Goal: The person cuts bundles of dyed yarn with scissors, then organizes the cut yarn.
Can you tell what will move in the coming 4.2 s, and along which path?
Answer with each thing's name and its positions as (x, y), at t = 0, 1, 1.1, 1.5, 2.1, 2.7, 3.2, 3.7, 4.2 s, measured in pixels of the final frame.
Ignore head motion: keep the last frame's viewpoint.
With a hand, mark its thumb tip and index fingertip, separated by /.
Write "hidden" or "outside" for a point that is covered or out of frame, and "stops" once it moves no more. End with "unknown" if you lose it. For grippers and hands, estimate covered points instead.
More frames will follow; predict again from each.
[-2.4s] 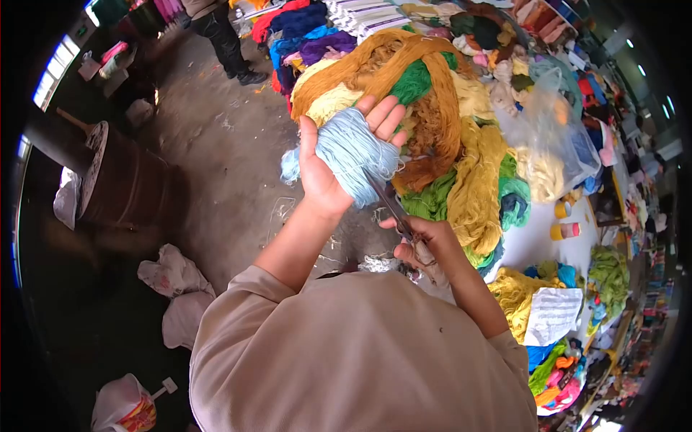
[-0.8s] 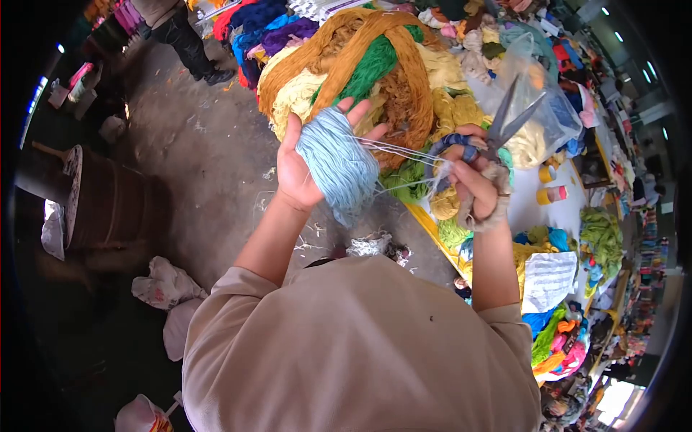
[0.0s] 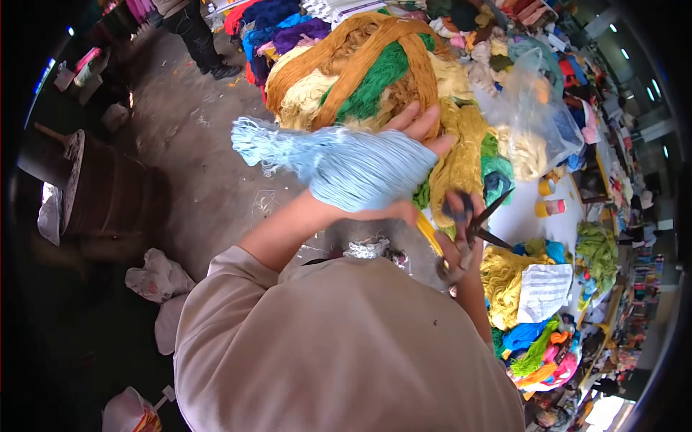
light blue yarn hank: (351, 164) (327, 158) (332, 152) (345, 169) (357, 180) (357, 183) (351, 166) (376, 169) (374, 191)
large scissors with wrapped handles: (471, 227) (458, 209) (449, 233) (400, 236) (441, 234) (513, 224) (472, 258) (504, 202) (444, 217)
left hand: (423, 225)/(448, 138) (230, 114)/(314, 61) (260, 107)/(350, 69) (275, 116)/(368, 92) (298, 129)/(384, 112) (301, 122)/(386, 110) (414, 201)/(427, 130) (361, 166)/(378, 117) (266, 98)/(296, 123)
right hand: (440, 237)/(467, 193) (430, 225)/(449, 180) (424, 238)/(429, 195) (395, 263)/(383, 239) (400, 252)/(407, 217) (469, 238)/(492, 199) (472, 253)/(474, 240) (501, 190)/(497, 162) (425, 228)/(436, 191)

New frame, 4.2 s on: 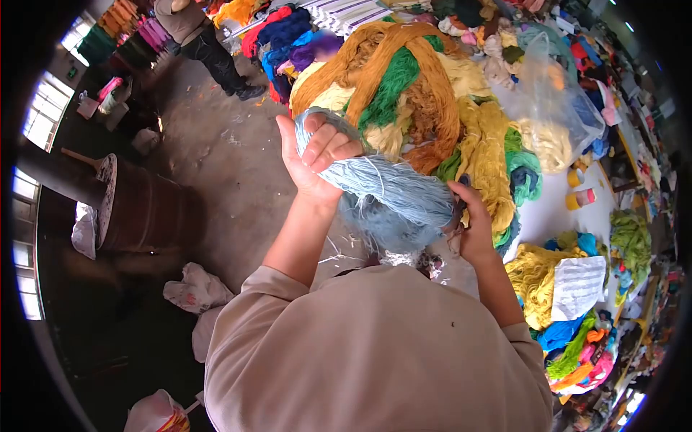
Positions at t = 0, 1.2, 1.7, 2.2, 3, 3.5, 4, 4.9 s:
light blue yarn hank: (384, 189) (419, 132) (407, 151) (398, 158) (387, 168) (380, 170) (356, 136) (369, 167)
large scissors with wrapped handles: (460, 211) (420, 168) (412, 180) (412, 188) (410, 192) (410, 198) (424, 201) (416, 217)
left hand: (277, 114)/(303, 132) (392, 112)/(392, 87) (336, 113)/(374, 142) (379, 140)/(397, 170) (369, 138)/(381, 167) (364, 129)/(379, 157) (311, 87)/(336, 104) (404, 180)/(391, 169)
right hand: (444, 224)/(449, 186) (417, 175)/(406, 177) (402, 205)/(397, 193) (399, 210)/(397, 206) (405, 206)/(397, 223) (410, 207)/(398, 226) (441, 192)/(404, 210) (416, 248)/(418, 238)

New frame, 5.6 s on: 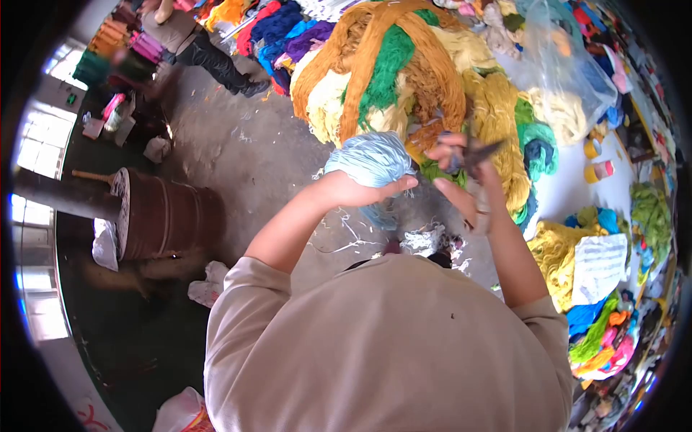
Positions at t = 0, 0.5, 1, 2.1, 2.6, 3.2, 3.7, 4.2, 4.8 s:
light blue yarn hank: (370, 160) (360, 162) (316, 113) (458, 163) (469, 181) (461, 200) (426, 206) (472, 233) (343, 158)
large scissors with wrapped handles: (467, 162) (465, 151) (526, 238) hidden hidden hidden hidden (532, 239) (532, 239)
left hand: (415, 183)/(395, 180) (339, 120)/(346, 138) (200, 8)/(237, 2) (394, 125)/(426, 53) (454, 100)/(454, 69) (418, 119)/(412, 92) (433, 151)/(426, 123) (433, 148)/(396, 101) (273, 115)/(285, 109)
right hand: (433, 182)/(445, 141) (448, 169)/(454, 153) (521, 233)/(515, 234) (497, 203)/(501, 153) (505, 226)/(513, 220) (540, 268)/(547, 256) (522, 268)/(533, 265) (531, 322)/(514, 329) (494, 271)/(489, 281)

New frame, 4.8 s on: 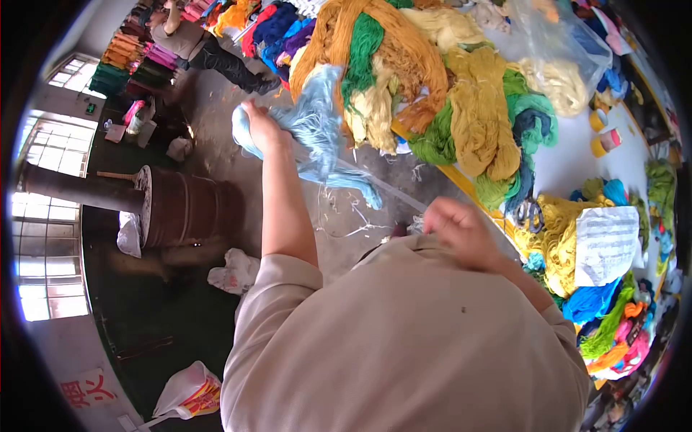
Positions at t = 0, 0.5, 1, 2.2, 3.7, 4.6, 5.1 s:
light blue yarn hank: (306, 132) (255, 102) (163, 68) (371, 170) (369, 157) (408, 183) (433, 181)
left hand: (243, 103)/(255, 97) (175, 61)/(192, 46) unknown
right hand: (428, 218)/(427, 231) (475, 247)/(477, 250) (443, 230)/(452, 204) (445, 221)/(435, 180) (416, 83)/(401, 65) (460, 150)/(454, 134) (454, 205)/(466, 156)

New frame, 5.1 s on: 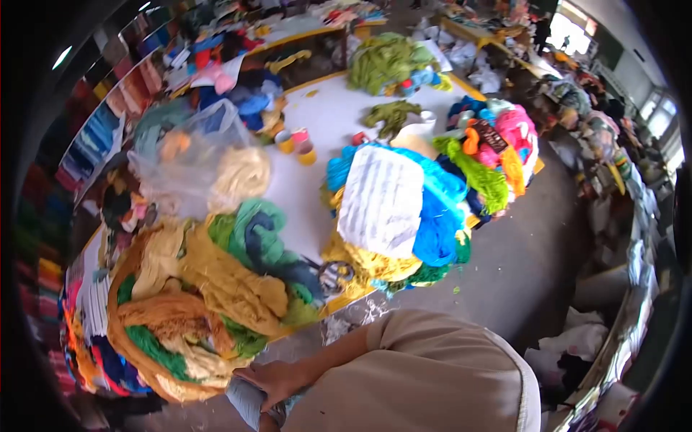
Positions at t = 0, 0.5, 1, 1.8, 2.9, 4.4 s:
light blue yarn hank: (249, 402) (283, 367) (261, 384) (223, 358) (196, 388) (221, 411)
large scissors with wrapped handles: (331, 274) (331, 274) (331, 274) (331, 274) (319, 280) (334, 315)
left hand: (285, 430)/(281, 417) (280, 383)/(270, 371) (210, 407)/(198, 401) (173, 396)/(163, 395) (153, 420)/(143, 418) (182, 421)/(166, 413)
right hand: (267, 402)/(236, 373) (276, 349)/(285, 345) (337, 339)/(322, 332) (297, 284)/(297, 275) (310, 271)/(310, 268) (322, 314)/(320, 315)

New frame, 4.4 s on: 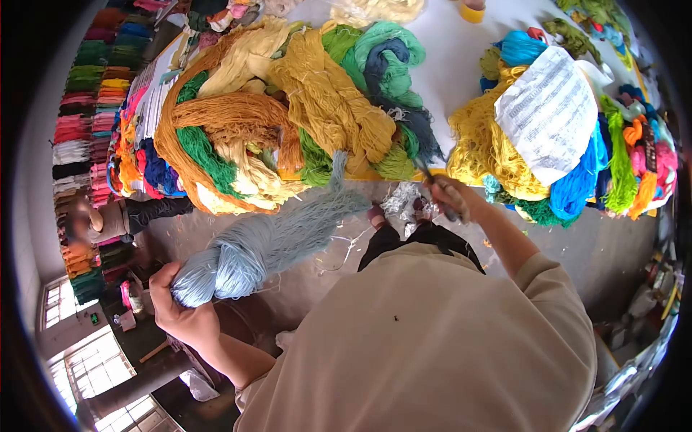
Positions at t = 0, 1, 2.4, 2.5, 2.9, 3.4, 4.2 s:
light blue yarn hank: (251, 248) (187, 274) (205, 142) stops
large scissors with wrapped handles: (438, 191) (433, 138) (435, 127) (442, 120) (456, 129) (466, 127) (429, 108)
left hand: (197, 277)/(177, 267) (124, 282)/(114, 269) (208, 97)/(198, 89) (285, 104)/(270, 84) (379, 124)/(351, 105) (373, 126)/(346, 106) (357, 133)/(332, 111)
right hand: (433, 185)/(427, 183) (431, 131)/(428, 137) (430, 132)/(435, 135) (437, 126)/(441, 131) (448, 127)/(440, 131) (462, 124)/(454, 135) (440, 128)/(447, 120)

